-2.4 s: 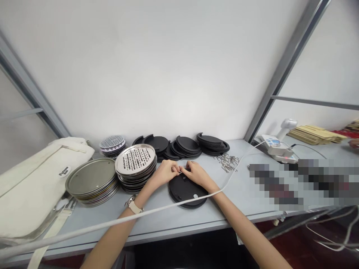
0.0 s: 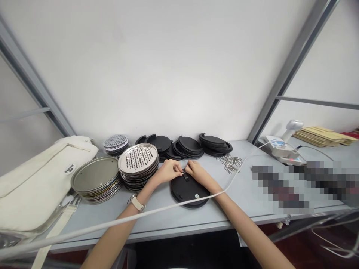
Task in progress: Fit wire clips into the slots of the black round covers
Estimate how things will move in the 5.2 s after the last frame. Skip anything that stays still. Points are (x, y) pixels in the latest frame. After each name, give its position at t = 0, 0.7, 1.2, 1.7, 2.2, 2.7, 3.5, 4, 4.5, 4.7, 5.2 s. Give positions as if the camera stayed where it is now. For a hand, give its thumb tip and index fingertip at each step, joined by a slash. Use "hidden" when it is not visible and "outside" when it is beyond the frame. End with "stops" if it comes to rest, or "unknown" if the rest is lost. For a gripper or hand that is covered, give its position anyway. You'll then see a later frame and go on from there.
left hand: (182, 174)/(183, 174) (181, 171)/(182, 172) (183, 172)/(181, 173) (183, 170)/(180, 174) (184, 170)/(181, 174) stops

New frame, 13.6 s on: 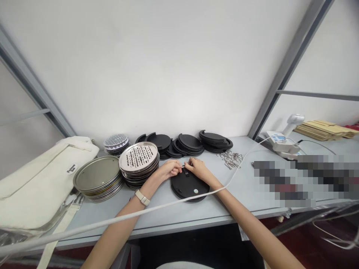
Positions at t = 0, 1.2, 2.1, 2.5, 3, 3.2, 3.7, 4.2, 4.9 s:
black round cover: (190, 185) (190, 185) (186, 185) (182, 191) stops
small metal wire clip: (183, 165) (183, 160) (192, 165) (192, 168) (189, 169) stops
left hand: (182, 168)/(180, 166) (183, 159)/(182, 161) (193, 205)/(195, 195) (189, 190)/(185, 173) (188, 179)/(188, 169) (188, 179)/(187, 170) (187, 179)/(191, 170) (188, 179)/(191, 173) (188, 179)/(191, 174)
right hand: (185, 163)/(188, 166) (185, 164)/(184, 164) (193, 164)/(194, 170) (195, 169)/(196, 176) (192, 169)/(193, 176) (191, 170)/(192, 177) (191, 171)/(191, 177) (192, 174)/(195, 180) (192, 173)/(196, 181)

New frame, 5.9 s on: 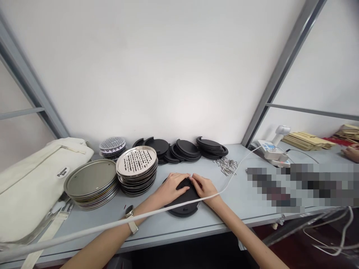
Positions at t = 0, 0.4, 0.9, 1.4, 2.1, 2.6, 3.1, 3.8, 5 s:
left hand: (189, 189)/(192, 177) (186, 187)/(192, 177) (189, 184)/(193, 179) (190, 183)/(193, 179) (191, 184)/(192, 178) (192, 184)/(194, 180) (192, 183)/(194, 184) (193, 184)/(195, 184) (192, 184)/(196, 181)

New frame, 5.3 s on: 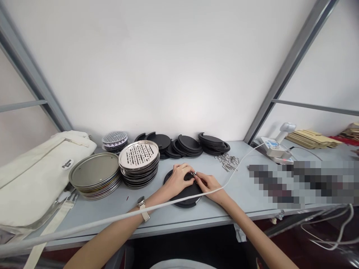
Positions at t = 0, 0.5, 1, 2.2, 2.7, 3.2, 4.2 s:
left hand: (193, 178)/(196, 174) (193, 179)/(195, 174) (193, 179)/(192, 174) (192, 182)/(189, 181) (194, 182)/(196, 173) (194, 181)/(197, 176) (194, 181)/(199, 174)

